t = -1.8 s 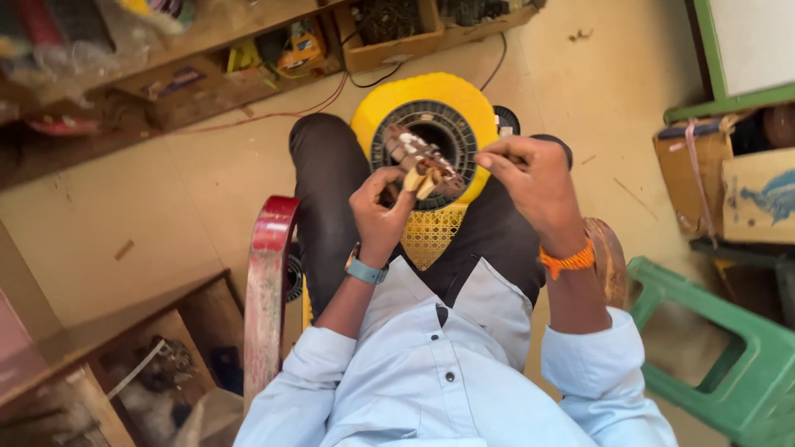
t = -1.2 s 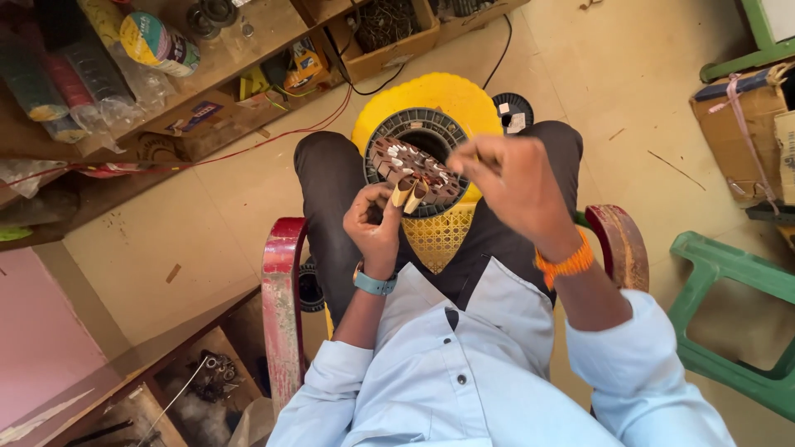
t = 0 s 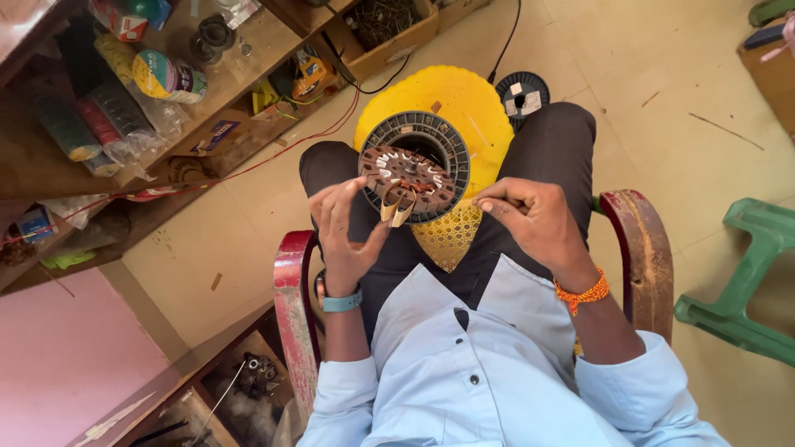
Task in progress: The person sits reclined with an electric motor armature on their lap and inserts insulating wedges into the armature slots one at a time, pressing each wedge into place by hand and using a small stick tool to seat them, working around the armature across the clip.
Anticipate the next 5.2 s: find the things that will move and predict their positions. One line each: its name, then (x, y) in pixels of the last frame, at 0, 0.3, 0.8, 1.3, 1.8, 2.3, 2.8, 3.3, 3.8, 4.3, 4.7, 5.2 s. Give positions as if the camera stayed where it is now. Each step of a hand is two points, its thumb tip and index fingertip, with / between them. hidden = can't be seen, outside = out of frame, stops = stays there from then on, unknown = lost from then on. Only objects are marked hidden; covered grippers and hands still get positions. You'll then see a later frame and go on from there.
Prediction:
slotted motor armature with shaft: (407, 179) (407, 182) (411, 178) (414, 173) (421, 168) (423, 172) (411, 178) (410, 177) (412, 177) (420, 175) stops
thin copper wire: (463, 201) (457, 217) (434, 231) (409, 247) (432, 140) (475, 176) (460, 220) (409, 235) (416, 238) (452, 236) (414, 209) hidden
left hand: (386, 218)/(356, 186) (405, 218)/(385, 182) (398, 208)/(374, 189) (420, 219)/(409, 212) (418, 195)/(412, 192) (417, 201)/(409, 192) (429, 220)/(421, 212) (425, 220)/(418, 208) (429, 215)/(420, 215) (415, 210)/(404, 204) (426, 205)/(416, 201) (429, 210)/(421, 208)
right hand: (485, 203)/(480, 201) (476, 224)/(473, 218) (409, 235)/(405, 230) (417, 259)/(418, 250) (438, 129)/(442, 126) (494, 172)/(496, 171) (478, 227)/(479, 223) (425, 245)/(418, 234) (436, 249)/(427, 237) (480, 248)/(471, 232) (422, 207)/(420, 198) (439, 194)/(439, 165)

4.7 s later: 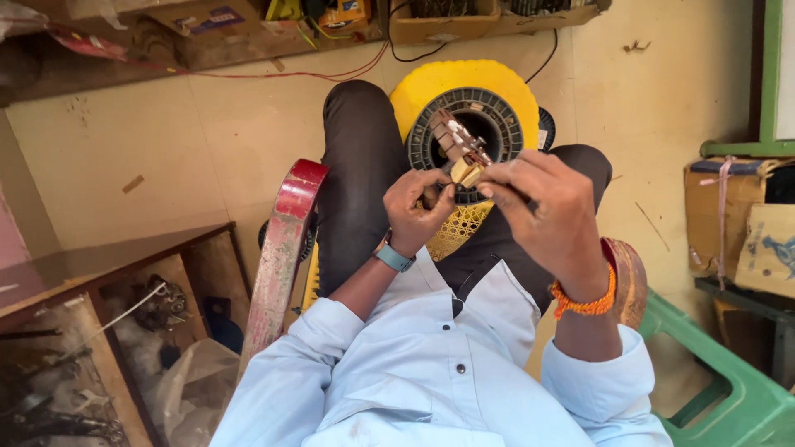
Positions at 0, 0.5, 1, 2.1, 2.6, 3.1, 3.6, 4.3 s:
slotted motor armature with shaft: (462, 148) (464, 147) (460, 138) (462, 158) (459, 153) (456, 156) (457, 159) (452, 162)
thin copper wire: (475, 183) hidden hidden (512, 189) (494, 190) (491, 190) (490, 189) (462, 211)
left hand: (451, 186)/(446, 178) (455, 192)/(452, 187) (463, 189)/(454, 181) (429, 187)/(424, 170) (424, 170)/(440, 143) (421, 171)/(450, 153) (422, 171)/(456, 144) (414, 165)/(446, 153)
right hand: (483, 183)/(488, 173) (483, 180)/(493, 151) (470, 199)/(470, 190) (536, 197)/(530, 192) (519, 203)/(509, 192) (517, 204)/(505, 194) (516, 199)/(504, 192) (478, 228)/(471, 218)

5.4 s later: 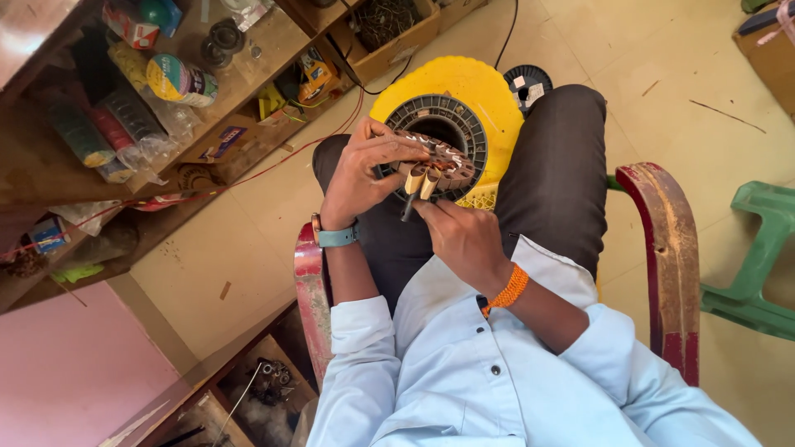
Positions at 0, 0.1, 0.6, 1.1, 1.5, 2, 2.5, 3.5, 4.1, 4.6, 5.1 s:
slotted motor armature with shaft: (434, 160) (435, 160) (432, 154) (439, 149) (440, 145) (433, 157) (432, 165) (430, 162) (435, 151) (433, 155) (425, 166)
thin copper wire: hidden hidden hidden hidden (495, 112) (518, 144) (501, 177) hidden hidden (482, 131) (496, 145)
left hand: (405, 173)/(423, 154) (406, 170)/(424, 152) (428, 189)/(420, 180) (431, 178)/(424, 175) (441, 173)/(438, 170) (423, 183)/(416, 179) (406, 196)/(429, 158) (404, 205)/(413, 193) (425, 183)/(418, 178) (428, 184)/(421, 181) (413, 189)/(407, 185)
right hand: (427, 213)/(414, 201) (427, 213)/(412, 200) (437, 214)/(428, 205) (457, 159)/(466, 155) (507, 95)/(510, 99) (561, 131)/(561, 138) (539, 177)/(530, 173) (430, 238)/(412, 231) (444, 137)/(440, 133) (497, 120)/(497, 121) (526, 134)/(522, 133)

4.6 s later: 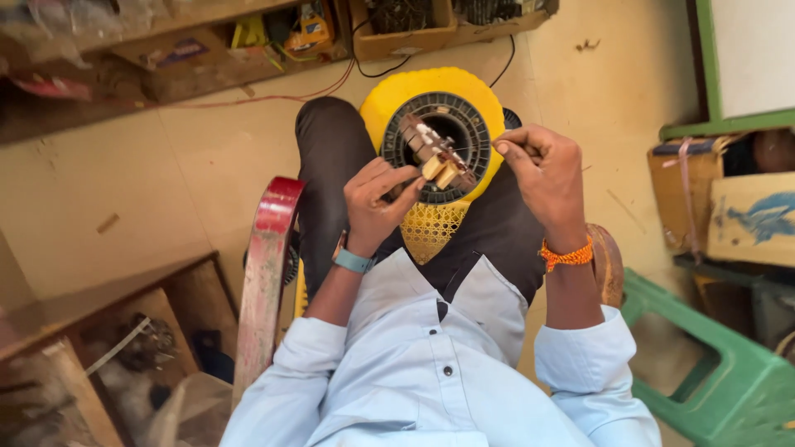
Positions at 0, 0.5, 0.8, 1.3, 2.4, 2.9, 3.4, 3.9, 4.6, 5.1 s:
slotted motor armature with shaft: (436, 153) (415, 161) (427, 157) (431, 159) (437, 153) (441, 152) (419, 160) (426, 158) (422, 159) (437, 153)
thin copper wire: (484, 148) (493, 166) (494, 174) (425, 224) hidden (488, 147) (496, 168) (466, 213) hidden hidden
left hand: (420, 179)/(415, 173) (396, 179)/(392, 173) (405, 184)/(398, 147) (416, 180)/(433, 159) (415, 183)/(408, 177) (429, 179)/(422, 171) (401, 179)/(396, 171) (400, 179)/(425, 152) (374, 191)/(388, 182) (416, 192)/(415, 183)
right hand: (502, 143)/(501, 145) (523, 166)/(519, 163) (523, 178)/(518, 177) (448, 248)/(436, 236) (465, 198)/(462, 195) (508, 138)/(509, 140) (527, 162)/(525, 159) (497, 233)/(485, 223) (400, 214)/(388, 198) (436, 225)/(434, 211)

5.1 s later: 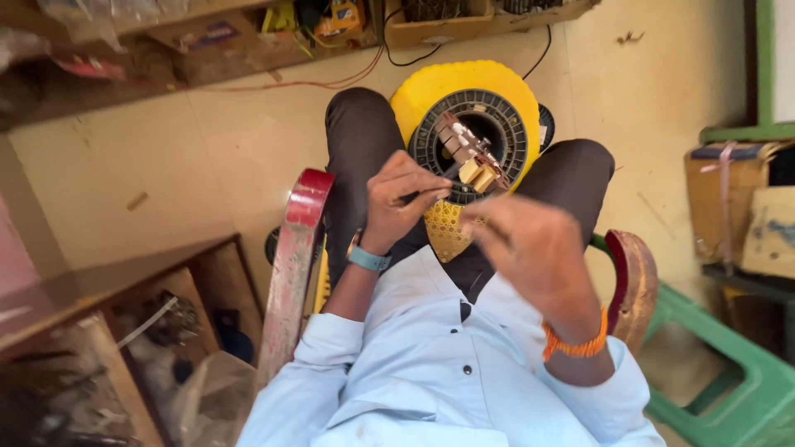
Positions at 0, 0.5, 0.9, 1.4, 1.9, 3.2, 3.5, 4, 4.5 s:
thin copper wire: hidden (515, 152) (519, 176) (456, 199) (444, 206) hidden (494, 142) (525, 182) (447, 198)
left hand: (446, 191)/(446, 181) (464, 174)/(462, 171) (441, 168)/(434, 157) (441, 192)/(441, 140) (452, 190)/(443, 183) (457, 189)/(456, 182) (461, 182)/(461, 176) (439, 164)/(439, 163) (439, 188)/(410, 138)
right hand: (468, 227)/(467, 213) (529, 147)/(528, 148) (546, 181)/(543, 177) (465, 225)/(461, 210) (457, 226)/(456, 217) (497, 151)/(488, 142) (510, 148)/(506, 135) (549, 191)/(548, 184) (453, 212)/(452, 204)

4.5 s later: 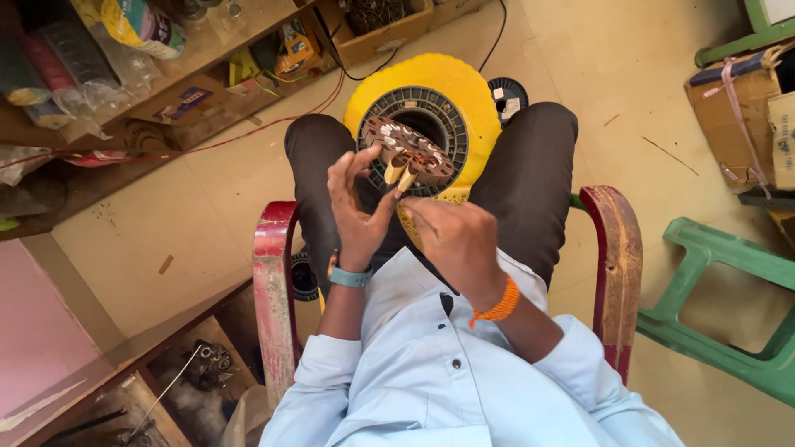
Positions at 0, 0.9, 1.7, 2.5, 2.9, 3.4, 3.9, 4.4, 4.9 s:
slotted motor armature with shaft: (407, 149) (417, 141) (416, 145) (405, 152) (410, 150) (417, 149) (428, 137) (430, 128) (414, 147)
thin copper wire: (400, 199) (472, 205) (509, 103) (478, 249) (441, 269) (455, 182) (467, 105) (513, 72) (515, 154)
left hand: (399, 190)/(351, 152) (410, 187)/(401, 183) (411, 173)/(403, 169) (445, 205)/(446, 195) (421, 200)/(411, 205) (395, 174)/(389, 175) (415, 163)/(409, 160) (435, 150)/(422, 145) (442, 199)/(439, 195)
right hand: (409, 211)/(406, 203) (507, 208)/(513, 202) (546, 90)/(538, 93) (534, 283)/(517, 269) (478, 308)/(456, 290) (436, 245)/(433, 235) (485, 87)/(485, 88) (531, 43)/(534, 51) (567, 159)/(561, 155)

